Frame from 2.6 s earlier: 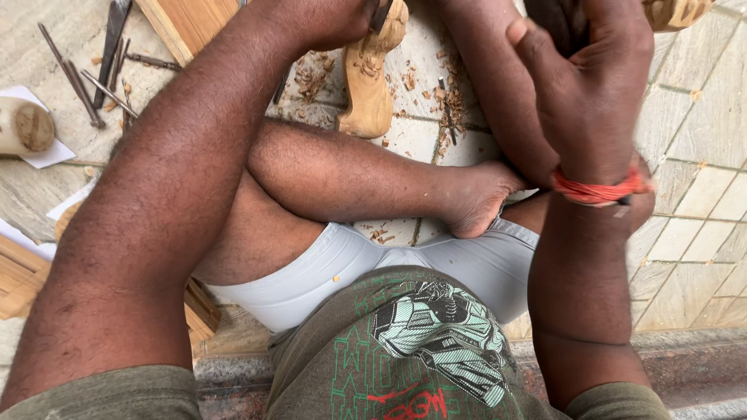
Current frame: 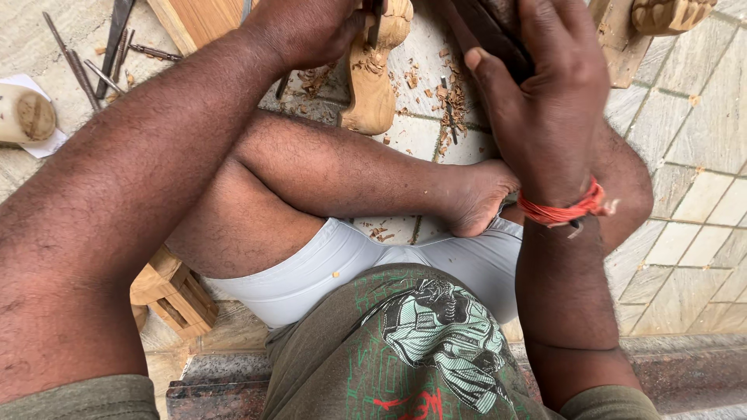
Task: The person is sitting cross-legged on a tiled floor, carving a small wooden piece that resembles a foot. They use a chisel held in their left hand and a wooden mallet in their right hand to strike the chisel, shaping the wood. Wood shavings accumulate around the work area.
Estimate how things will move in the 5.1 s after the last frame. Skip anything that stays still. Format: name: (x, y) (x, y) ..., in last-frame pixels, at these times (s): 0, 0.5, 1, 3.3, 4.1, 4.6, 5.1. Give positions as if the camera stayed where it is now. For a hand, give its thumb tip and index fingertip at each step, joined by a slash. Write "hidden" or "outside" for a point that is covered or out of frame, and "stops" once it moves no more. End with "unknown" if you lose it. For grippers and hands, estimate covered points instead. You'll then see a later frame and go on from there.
dark wooden mallet stick: (490, 29) (480, 35) (500, 94) (408, 33) hidden hidden (414, 37)
left hand: (371, 22)/(372, 8) (368, 23)/(372, 8) outside (377, 25)/(379, 40) (369, 31)/(366, 69) (376, 23)/(371, 64) (389, 29)/(379, 69)
right hand: (476, 67)/outside (480, 72)/outside (496, 155)/(518, 105) (481, 74)/(489, 55) unknown

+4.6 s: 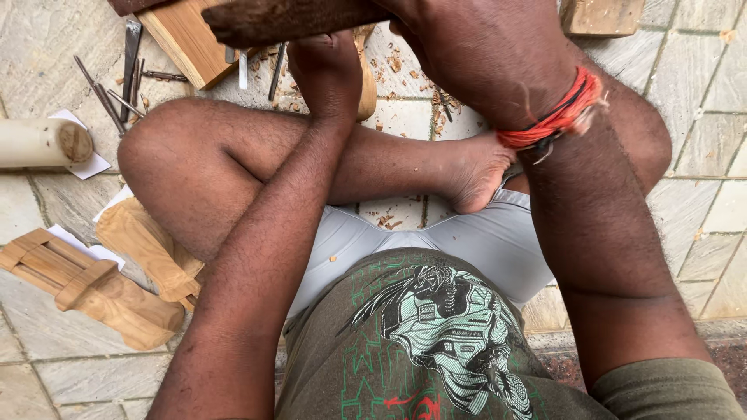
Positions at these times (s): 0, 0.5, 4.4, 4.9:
dark wooden mallet stick: hidden (335, 9) (443, 2) (441, 1)

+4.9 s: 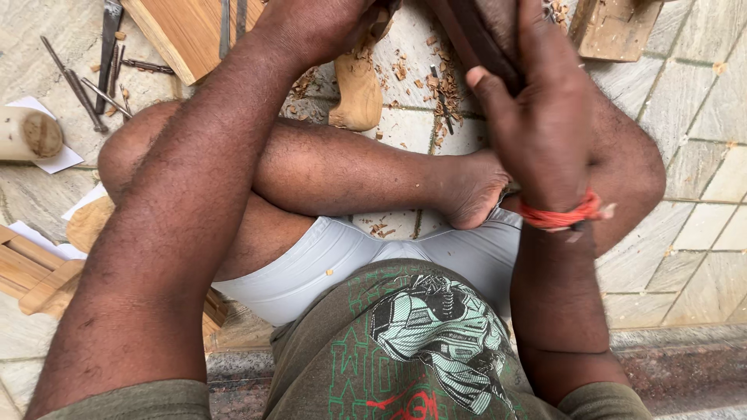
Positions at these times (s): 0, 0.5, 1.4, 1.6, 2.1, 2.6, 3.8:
dark wooden mallet stick: (473, 37) (499, 36) (563, 74) (554, 75) (554, 73) (546, 75) (578, 71)
thin dark carving chisel: hidden hidden (279, 63) (279, 63) (279, 63) (305, 26) hidden
right hand: (473, 70)/(521, 7) (484, 73)/(523, 5) (549, 94)/(551, 53) (547, 96)/(550, 50) (544, 102)/(553, 50) (536, 101)/(553, 47) (527, 91)/outside

